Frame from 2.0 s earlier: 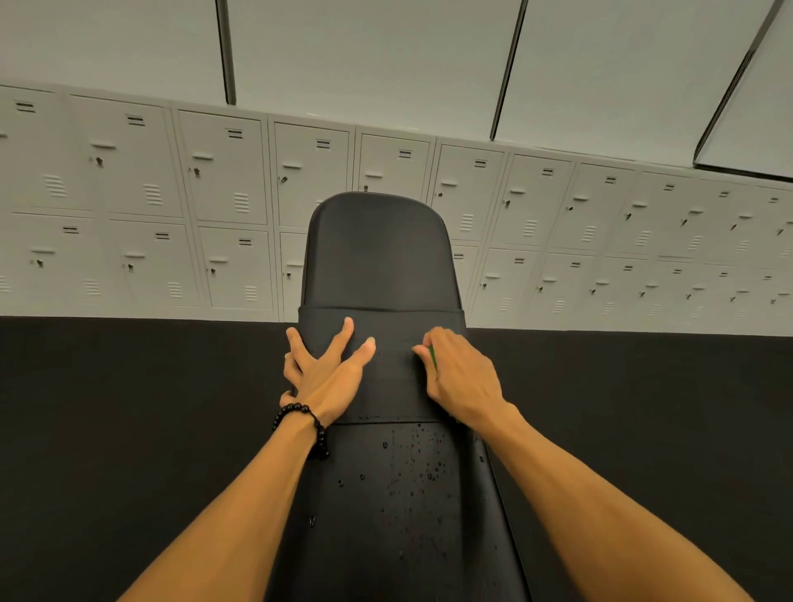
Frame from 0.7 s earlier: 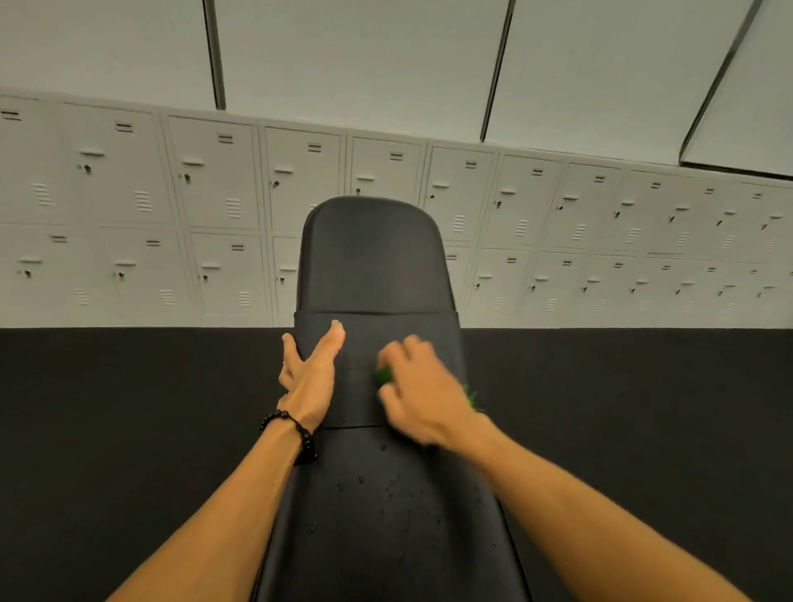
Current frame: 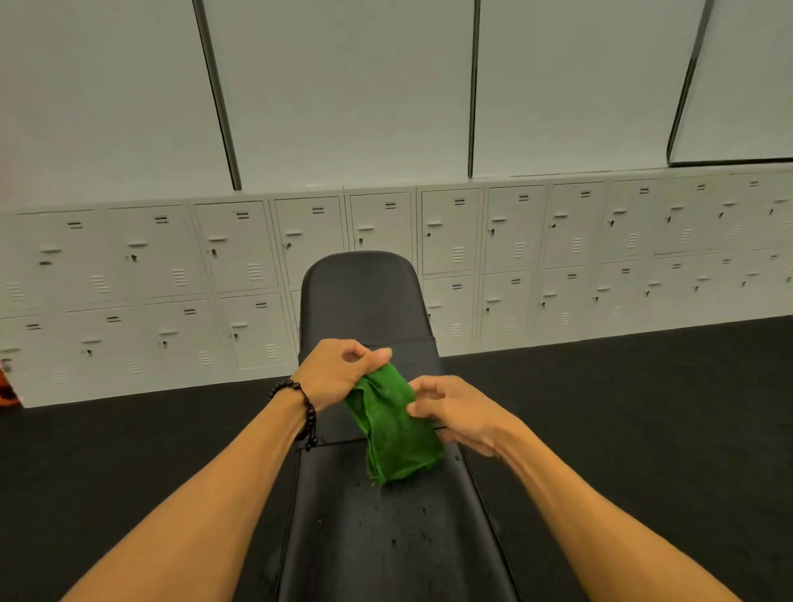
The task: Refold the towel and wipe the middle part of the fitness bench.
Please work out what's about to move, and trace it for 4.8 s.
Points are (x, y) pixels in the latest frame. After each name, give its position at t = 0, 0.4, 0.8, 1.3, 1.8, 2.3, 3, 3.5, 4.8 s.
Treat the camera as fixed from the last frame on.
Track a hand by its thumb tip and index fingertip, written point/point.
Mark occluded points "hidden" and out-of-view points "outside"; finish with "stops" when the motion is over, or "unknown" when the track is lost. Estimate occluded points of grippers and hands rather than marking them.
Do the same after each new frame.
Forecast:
green towel: (394, 425) (408, 422) (401, 389) (378, 363) (369, 367) (389, 358) (355, 354) (310, 388) (345, 378)
left hand: (393, 349)/(377, 371) (403, 355)/(384, 377) (371, 334)/(368, 370) (351, 333)/(357, 355) (351, 360)/(343, 360) (296, 372)/(311, 370) (319, 389)/(317, 363) (287, 387)/(289, 375) (303, 377)/(309, 364)
right hand: (408, 409)/(397, 403) (394, 378)/(395, 392) (410, 370)/(410, 378) (387, 342)/(393, 342) (389, 339)/(408, 330) (350, 381)/(363, 356) (366, 371)/(353, 344) (328, 406)/(299, 393) (363, 398)/(339, 389)

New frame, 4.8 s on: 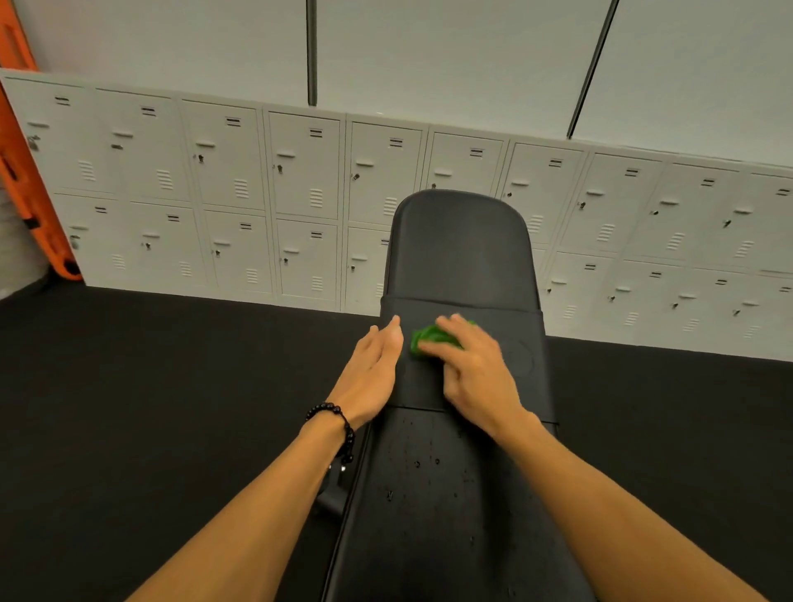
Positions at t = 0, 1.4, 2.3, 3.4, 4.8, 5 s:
green towel: (435, 338) (513, 334) (457, 320) (411, 322) (399, 329) (403, 328)
left hand: (398, 327)/(399, 313) (449, 345)/(437, 320) (409, 313)/(401, 298) (398, 300)/(396, 294) (372, 301)/(378, 307) (384, 295)/(387, 302)
right hand: (455, 365)/(425, 348) (534, 356)/(514, 338) (467, 352)/(451, 311) (410, 353)/(396, 319) (397, 353)/(378, 330) (391, 351)/(376, 324)

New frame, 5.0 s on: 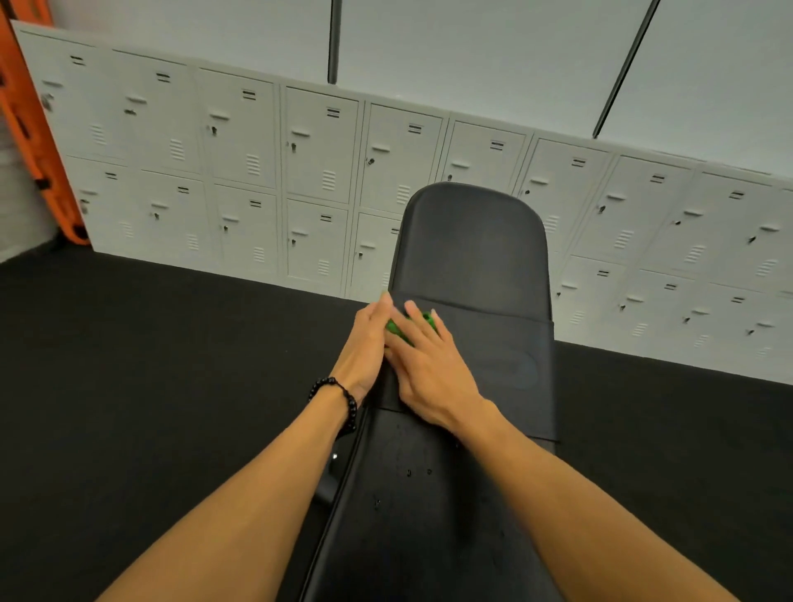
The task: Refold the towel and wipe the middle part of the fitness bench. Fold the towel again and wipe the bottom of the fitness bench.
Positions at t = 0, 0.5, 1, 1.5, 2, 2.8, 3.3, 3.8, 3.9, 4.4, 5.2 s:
green towel: (406, 328) (455, 331) (489, 330) (443, 353) (399, 324) (408, 431) (485, 569) outside outside (545, 533) (513, 440)
left hand: (389, 293)/(391, 299) (433, 308)/(408, 289) (428, 309)/(406, 292) (427, 308)/(407, 292) (364, 293)/(384, 296) (388, 338)/(391, 349) (502, 504)/(487, 497) outside outside (495, 460)/(500, 466) (399, 392)/(409, 374)
right hand: (391, 351)/(379, 321) (455, 356)/(441, 329) (482, 357)/(467, 327) (454, 387)/(426, 354) (399, 355)/(384, 328) (394, 373)/(385, 366) outside/(510, 561) outside/(552, 585) outside/(558, 575) (578, 501)/(560, 474) (495, 458)/(501, 433)

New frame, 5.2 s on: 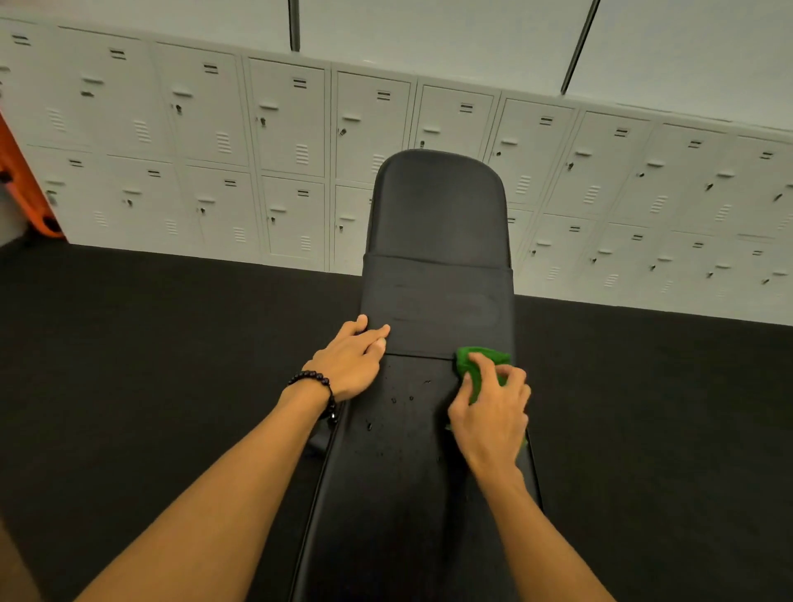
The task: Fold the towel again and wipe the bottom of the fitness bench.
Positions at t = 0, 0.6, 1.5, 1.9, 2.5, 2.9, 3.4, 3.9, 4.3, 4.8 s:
green towel: (478, 367) (369, 388) (376, 356) (392, 395) (447, 366) (471, 359) (479, 377) (486, 378) (501, 388) (500, 400)
left hand: (380, 336)/(388, 323) (328, 350)/(346, 340) (317, 342)/(353, 364) (372, 336)/(350, 350) (399, 333)/(352, 348) (410, 332)/(350, 330) (407, 336)/(350, 328) (413, 339)/(352, 325) (417, 342)/(352, 325) (441, 381)/(355, 321)
right hand: (464, 384)/(468, 363) (364, 402)/(355, 376) (364, 396)/(350, 366) (398, 431)/(372, 397) (454, 375)/(451, 339) (482, 357)/(479, 335) (496, 364)/(491, 359) (501, 368)/(498, 366) (518, 375)/(513, 379) (489, 381)/(502, 391)

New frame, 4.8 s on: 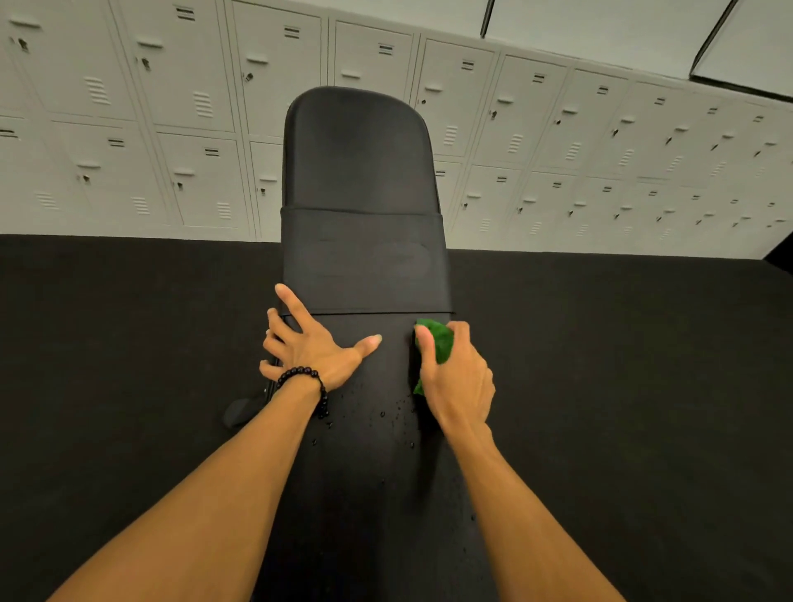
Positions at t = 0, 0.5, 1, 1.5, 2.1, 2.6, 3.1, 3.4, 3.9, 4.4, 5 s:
green towel: (439, 346) (461, 355) (421, 341) (412, 387) (453, 346) (462, 373) (455, 365) (469, 373) (438, 393) (471, 383) (426, 420)
right hand: (426, 328)/(440, 337) (475, 337)/(478, 351) (418, 322)/(433, 333) (412, 369)/(428, 386) (463, 326)/(469, 348) (473, 353)/(480, 374) (461, 345)/(468, 366) (477, 354)/(480, 376) (444, 371)/(453, 393) (487, 364)/(482, 391) (431, 402)/(441, 423)

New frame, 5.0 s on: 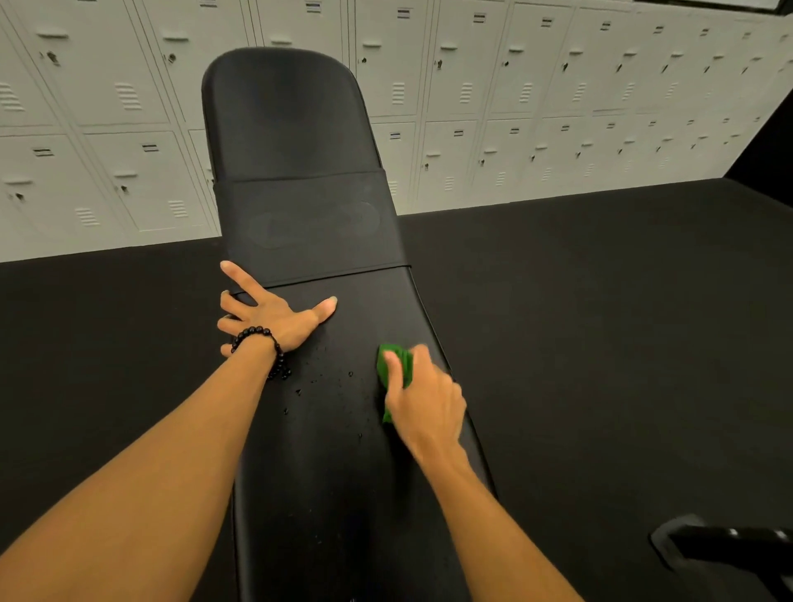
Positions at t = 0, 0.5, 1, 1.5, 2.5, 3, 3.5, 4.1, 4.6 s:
green towel: (392, 371) (445, 380) (449, 384) (439, 360) (293, 341) (313, 327) (272, 368) (257, 342) (316, 361)
left hand: (337, 301)/(225, 262) (339, 299)/(226, 262) (339, 299)/(227, 260) (336, 300)/(225, 261) (247, 325)/(230, 305) (225, 327)/(257, 321) (212, 335)/(242, 325) (172, 337)/(214, 351) (260, 342)/(241, 321)
right hand: (393, 353)/(408, 372) (465, 364)/(463, 359) (442, 371)/(453, 359) (431, 348)/(432, 343) (278, 349)/(282, 313) (302, 330)/(309, 300) (255, 377)/(254, 342) (246, 349)/(239, 320) (309, 378)/(299, 349)

